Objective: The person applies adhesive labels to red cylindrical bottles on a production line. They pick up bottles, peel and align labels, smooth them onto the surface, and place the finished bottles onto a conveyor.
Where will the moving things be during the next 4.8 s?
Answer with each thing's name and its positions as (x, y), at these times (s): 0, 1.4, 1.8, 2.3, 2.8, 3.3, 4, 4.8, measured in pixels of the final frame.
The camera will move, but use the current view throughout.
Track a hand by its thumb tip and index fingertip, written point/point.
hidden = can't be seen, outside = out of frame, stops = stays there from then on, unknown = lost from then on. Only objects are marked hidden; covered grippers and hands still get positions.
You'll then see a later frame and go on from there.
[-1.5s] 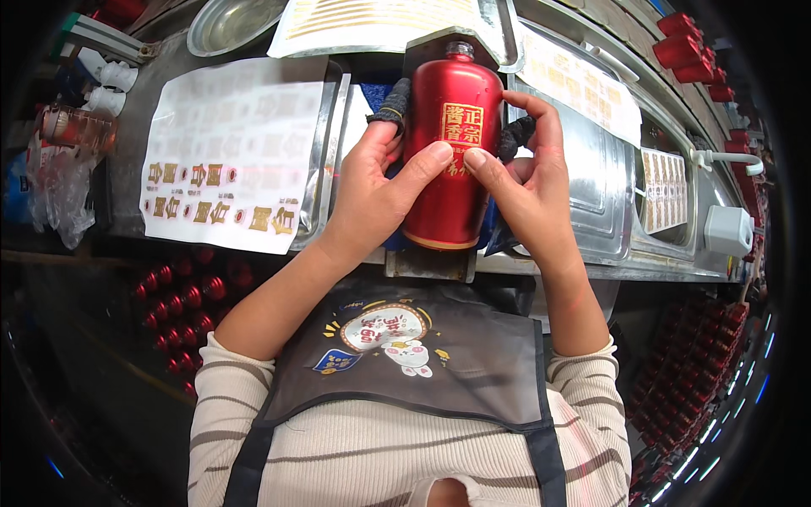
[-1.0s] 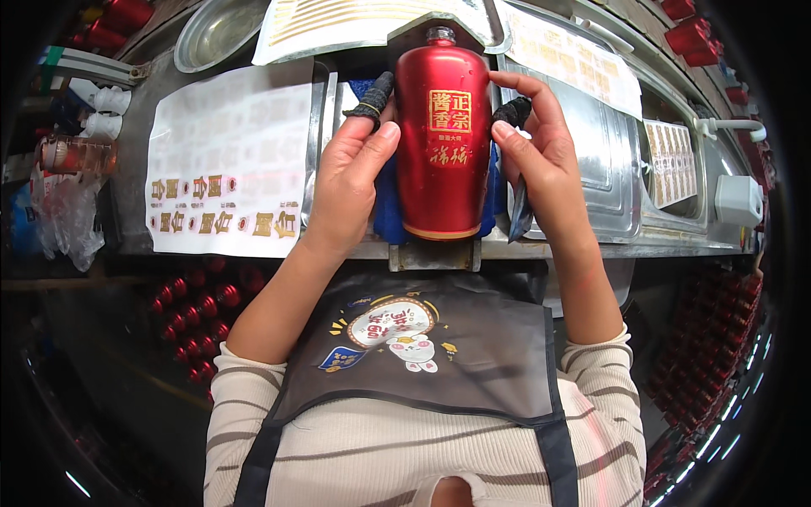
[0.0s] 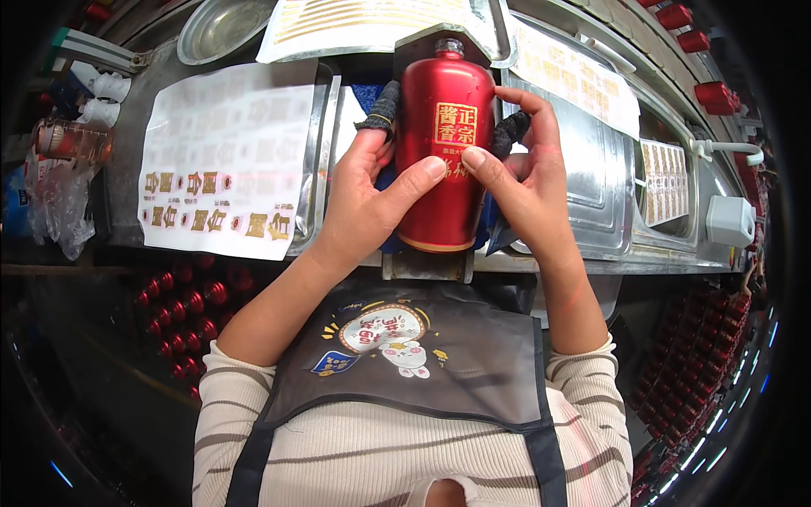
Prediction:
red bottle: (444, 151) (443, 150) (446, 148) (446, 155) (447, 149) (451, 136) (451, 138) (444, 138)
blue squeegee: (499, 233) (526, 196) (485, 157) (502, 129) (516, 105) (509, 183) (509, 194) (620, 222)
left hand: (441, 162)/(421, 124) (444, 170)/(419, 118) (445, 179)/(421, 128) (385, 149)/(413, 136) (405, 151)/(411, 152) (467, 207)/(444, 142) (470, 232)/(466, 153) (456, 238)/(461, 175)
right hand: (466, 152)/(499, 98) (524, 117)/(522, 99) (487, 141)/(492, 106) (458, 160)/(451, 147) (490, 131)/(498, 111) (507, 174)/(508, 155) (491, 159)/(495, 134) (627, 186)/(625, 166)

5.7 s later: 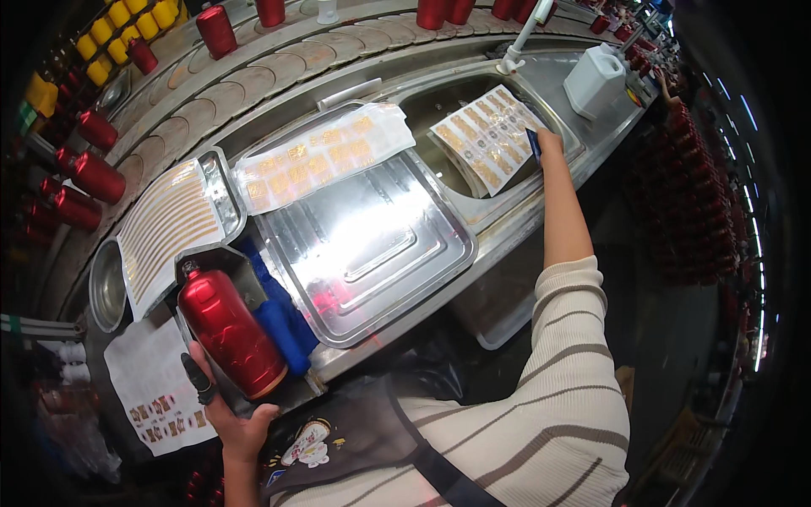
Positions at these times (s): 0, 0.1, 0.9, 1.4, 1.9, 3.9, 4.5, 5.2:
blue squeegee: (533, 143) (534, 139) (546, 148) (527, 141) (537, 131) (541, 94) (409, 133) (483, 212)
stack of white sheets with gold dragon decals: (488, 138) (483, 139) (491, 145) (478, 139) (490, 118) (442, 140) (363, 249) (367, 251)
left hand: (276, 405)/(195, 348) (249, 407)/(180, 348) (224, 379)/(173, 331) (218, 384)/(168, 342) (207, 383)/(164, 348) (432, 136)/(436, 125) (308, 273)/(308, 259) (298, 280)/(294, 262)
right hand: (540, 132)/(540, 139) (534, 127)/(530, 133) (536, 133)/(534, 138) (520, 126)/(520, 133) (524, 116)/(523, 121) (496, 95)/(475, 100) (372, 130)/(370, 128) (454, 181)/(451, 173)

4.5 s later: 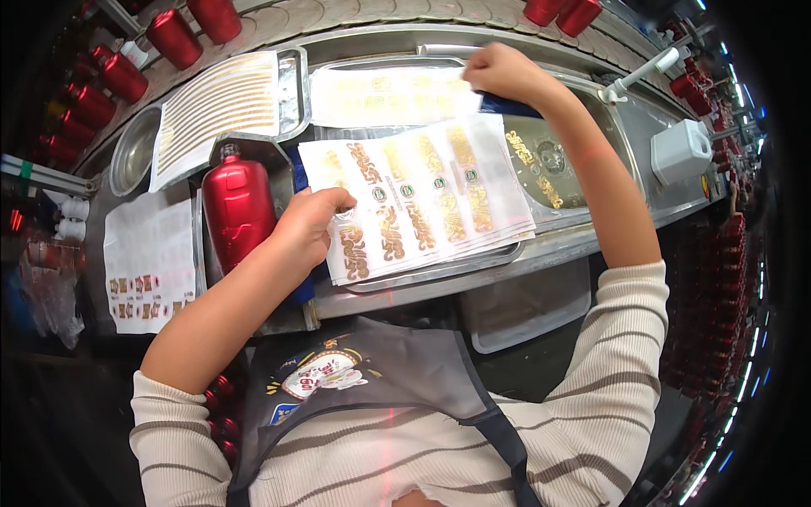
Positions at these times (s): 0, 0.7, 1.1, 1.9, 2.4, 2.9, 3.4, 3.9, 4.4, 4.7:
blue squeegee: (507, 105) (544, 214) (561, 161) (589, 187) (579, 185) (489, 219) (372, 331) (378, 330) (369, 327) (360, 316)
stack of white sheets with gold dragon decals: (418, 196) (419, 200) (414, 199) (448, 194) (444, 192) (399, 197) stops
gold dragon decal strip with green emblem: (532, 167) (532, 167) (543, 162) (538, 159) (512, 148) (247, 220) (197, 321) (205, 313) (195, 314) (192, 308)
left hand: (354, 198)/(357, 185) (339, 201)/(340, 183) (340, 200)/(316, 185) (401, 253)/(402, 202) (411, 277)/(424, 237) (351, 224)/(328, 166) (257, 308)/(252, 262) (239, 300)/(235, 256) (243, 292)/(232, 239) (238, 282)/(222, 234)
right hand: (473, 86)/(469, 84) (529, 171)/(529, 162) (542, 149)/(547, 141) (573, 134)/(578, 133) (558, 131)/(563, 126) (452, 149)/(472, 132) (343, 280)/(359, 281) (347, 276)/(361, 275) (336, 266)/(356, 261) (336, 255)/(355, 254)

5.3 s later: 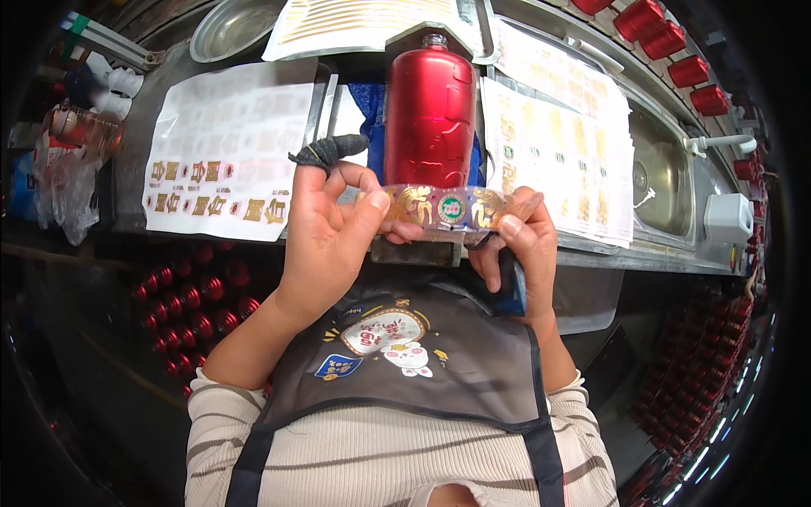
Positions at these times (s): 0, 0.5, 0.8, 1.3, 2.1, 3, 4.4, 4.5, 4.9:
blue squeegee: (512, 285) (492, 268) (488, 263) (487, 258) (497, 256) (490, 252) stops
gold dragon decal strip with green emblem: (451, 208) (444, 191) (440, 187) (439, 187) (418, 186) (444, 190) stops
left hand: (379, 194)/(358, 150) (379, 177)/(358, 127) (367, 166)/(351, 122) (368, 167)/(336, 119) (400, 201)/(386, 126) (400, 175)/(398, 130) (420, 176)/(405, 121) (419, 175)/(405, 123) (436, 182)/(415, 127)
right hand: (505, 218)/(507, 219) (486, 204)/(498, 207) (481, 201)/(489, 203) (477, 199)/(485, 203) (497, 191)/(502, 179) (462, 183)/(476, 152) stops

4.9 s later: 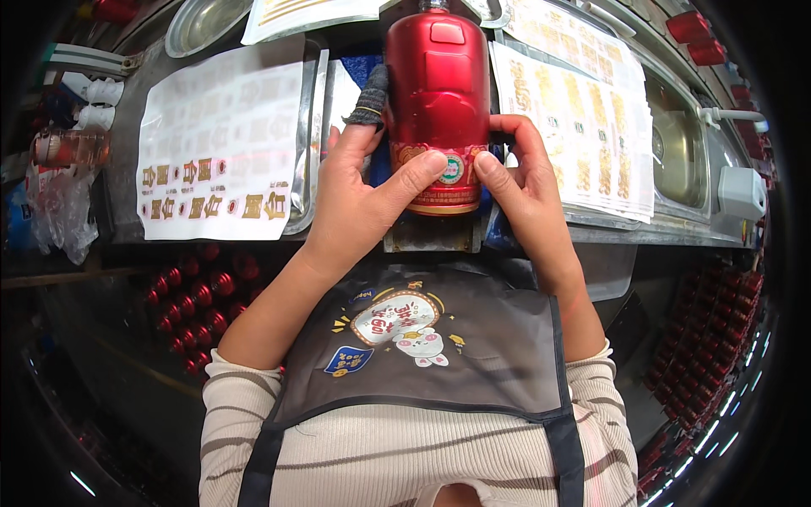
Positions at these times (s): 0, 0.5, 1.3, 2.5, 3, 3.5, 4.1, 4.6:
red bottle: (437, 112) (436, 111) (439, 110) (453, 108) (444, 109) (438, 107) (427, 104) (431, 107)
blue squeegee: (501, 232) (513, 235) (514, 226) (505, 243) (500, 226) (484, 282) (486, 269) (489, 257)
left hand: (441, 161)/(414, 102) (414, 154)/(395, 102) (417, 156)/(397, 96) (426, 182)/(404, 103) (435, 156)/(414, 106) (443, 164)/(410, 113) (393, 164)/(371, 120) (402, 169)/(383, 116)
right hand: (474, 154)/(483, 124) (497, 159)/(489, 130) (488, 151)/(486, 120) (481, 181)/(497, 127) (483, 149)/(491, 125) (484, 221)/(495, 166) (454, 239)/(475, 169) (458, 236)/(484, 165)

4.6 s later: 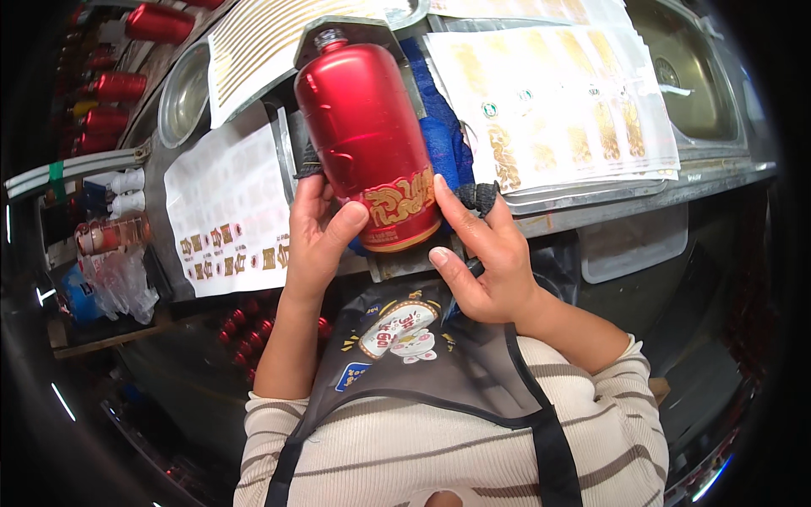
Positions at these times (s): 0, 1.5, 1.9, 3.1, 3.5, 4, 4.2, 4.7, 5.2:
red bottle: (367, 143) (380, 140) (370, 147) (390, 131) (390, 131) (379, 138) (383, 136) (385, 135) (377, 138)
blue squeegee: (470, 269) (475, 203) (497, 187) hidden (415, 246) (462, 106) (434, 239) (418, 262) (432, 252)
gold dragon decal strip with green emblem: (389, 205) (385, 204) (361, 214) (364, 203) (364, 203) (393, 193) (401, 193) (402, 196) (391, 201)
left hand: (362, 208)/(347, 155) (428, 233)/(365, 152) (424, 242)/(338, 144) (329, 164)/(363, 142) (355, 210)/(334, 138) (435, 206)/(375, 133) (429, 218)/(371, 140) (417, 230)/(379, 154) (413, 232)/(376, 167)
right hand: (441, 251)/(441, 180) (461, 208)/(462, 179) (481, 199)/(489, 167) (406, 238)/(364, 233) (443, 258)/(394, 265) (463, 129)/(458, 100) (447, 226)/(424, 218) (447, 250)/(411, 252) (452, 244)/(434, 231)

